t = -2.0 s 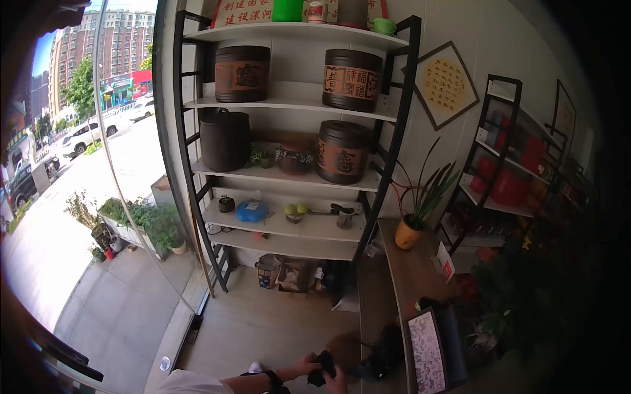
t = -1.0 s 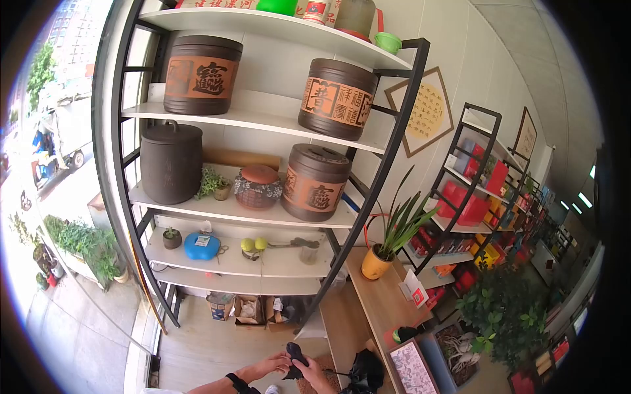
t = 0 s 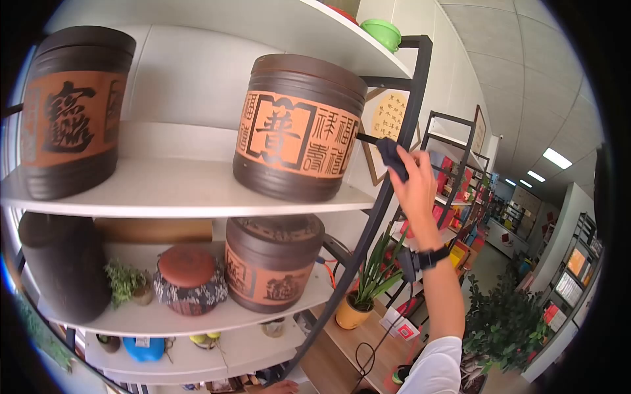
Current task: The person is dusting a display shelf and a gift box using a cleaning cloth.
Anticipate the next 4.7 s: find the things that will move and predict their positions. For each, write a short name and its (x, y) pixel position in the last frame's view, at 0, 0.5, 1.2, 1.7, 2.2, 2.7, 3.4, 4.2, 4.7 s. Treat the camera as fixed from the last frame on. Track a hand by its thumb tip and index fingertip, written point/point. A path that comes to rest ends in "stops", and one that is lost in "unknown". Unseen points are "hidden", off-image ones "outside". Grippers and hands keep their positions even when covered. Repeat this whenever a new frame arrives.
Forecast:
dark cleaning cloth: (391, 157) (384, 138) (388, 136) (379, 147) hidden hidden (397, 119) hidden hidden
left hand: (293, 389)/(297, 385) (334, 351)/(339, 339) (368, 250)/(357, 231) (368, 250)/(358, 236) stops
right hand: (394, 171)/(402, 150) (397, 151)/(393, 139) (401, 143)/(399, 139) (393, 156)/(390, 151) (357, 134)/(358, 130) (348, 137)/(344, 129) (407, 130)/(405, 120) (399, 89)/(398, 85) (369, 86)/(369, 87)

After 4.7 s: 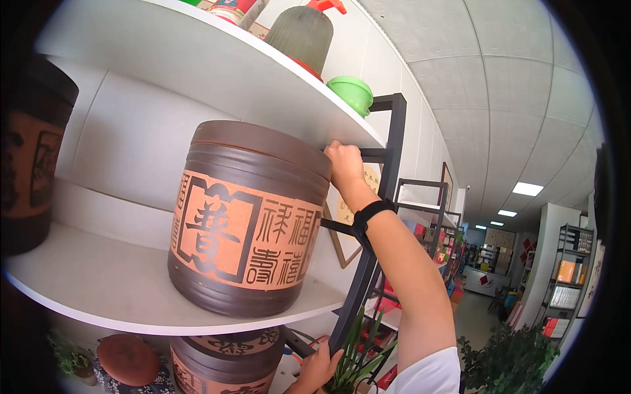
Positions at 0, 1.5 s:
right hand: (333, 161)/(334, 163) (393, 136)/(390, 122)

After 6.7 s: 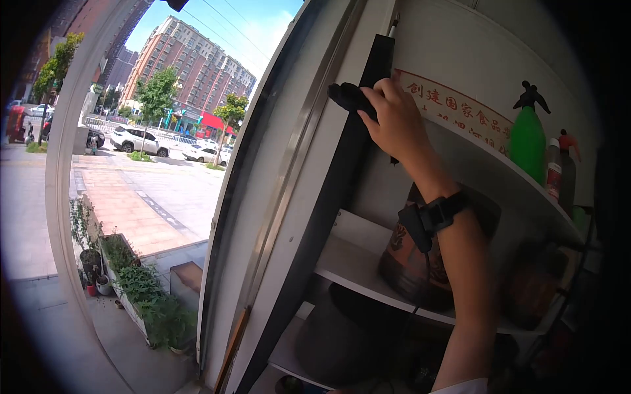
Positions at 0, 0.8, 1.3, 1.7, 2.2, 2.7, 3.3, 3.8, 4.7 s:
dark cleaning cloth: (353, 99) outside outside hidden hidden hidden hidden (518, 348) (508, 360)
right hand: (358, 126)/(361, 104) outside outside unknown

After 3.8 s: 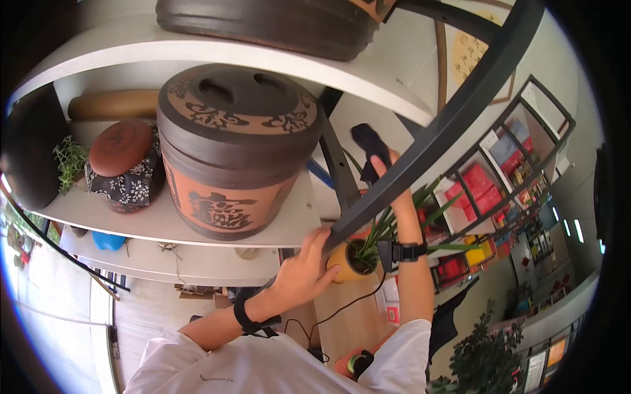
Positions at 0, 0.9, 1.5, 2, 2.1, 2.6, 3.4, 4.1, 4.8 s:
dark cleaning cloth: (372, 150) (339, 169) (339, 136) (348, 140) (348, 141) (333, 127) (337, 193) (343, 194) (326, 206)
left hand: (336, 266)/(326, 231) (329, 247)/(323, 231) stops
right hand: (375, 159)/(378, 148) (360, 176)/(350, 163) (338, 124)/(337, 113) (349, 137)/(346, 126) (353, 139)/(351, 128) (338, 126)/(334, 112) (354, 193)/(340, 185) (356, 188)/(344, 185) (330, 204)/(334, 200)

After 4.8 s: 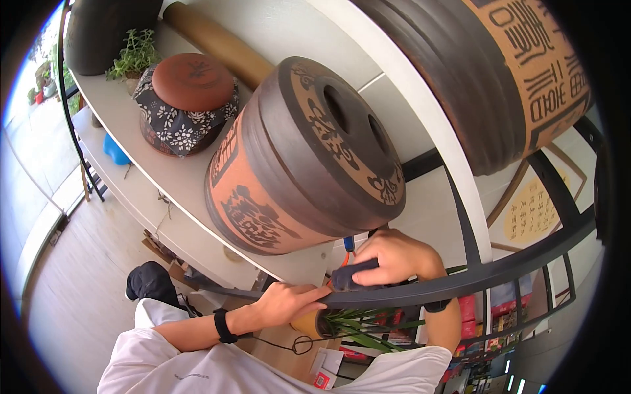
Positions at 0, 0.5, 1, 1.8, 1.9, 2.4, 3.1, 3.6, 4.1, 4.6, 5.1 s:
dark cleaning cloth: (353, 275) (359, 248) (397, 214) (394, 214) (389, 207) (369, 276) (364, 272) (366, 308) (333, 226) (325, 239) (316, 253)
right hand: (360, 277)/(362, 273) (368, 258)/(368, 245) (391, 189)/(397, 182) (398, 199)/(401, 189) (395, 197)/(398, 188) (395, 284)/(391, 276) (382, 281)/(393, 278) (370, 284)/(372, 272) (337, 226)/(337, 223) (323, 239)/(320, 233) (335, 223)/(332, 216)

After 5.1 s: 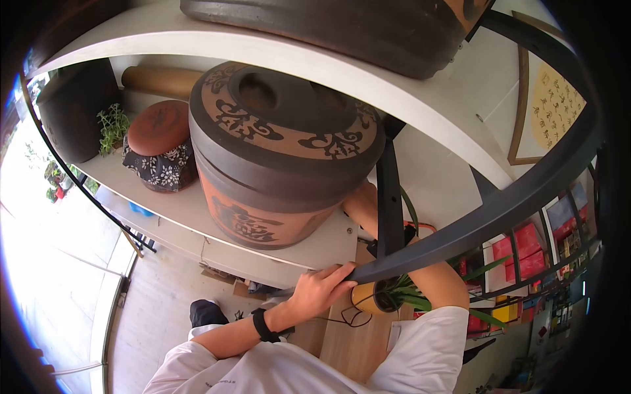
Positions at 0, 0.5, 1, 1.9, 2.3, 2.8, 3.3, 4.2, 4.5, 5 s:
dark cleaning cloth: (337, 230) (328, 250) (340, 263) (357, 267) (424, 243) (406, 236) (418, 227) (527, 153) (559, 133) (570, 134)
left hand: (354, 284)/(352, 264) (321, 291)/(320, 286) (318, 288)/(321, 286) (297, 291)/(318, 273) (334, 303)/(344, 280) (350, 290)/(345, 266) (351, 289)/(346, 268) stops
right hand: (349, 194)/(344, 189) (346, 262)/(334, 254) (363, 267)/(352, 258) (372, 262)/(371, 249) (448, 234)/(439, 224) (427, 224)/(413, 217) (456, 210)/(439, 206) (555, 148)/(540, 142) (580, 138)/(566, 146) (577, 144)/(554, 133)

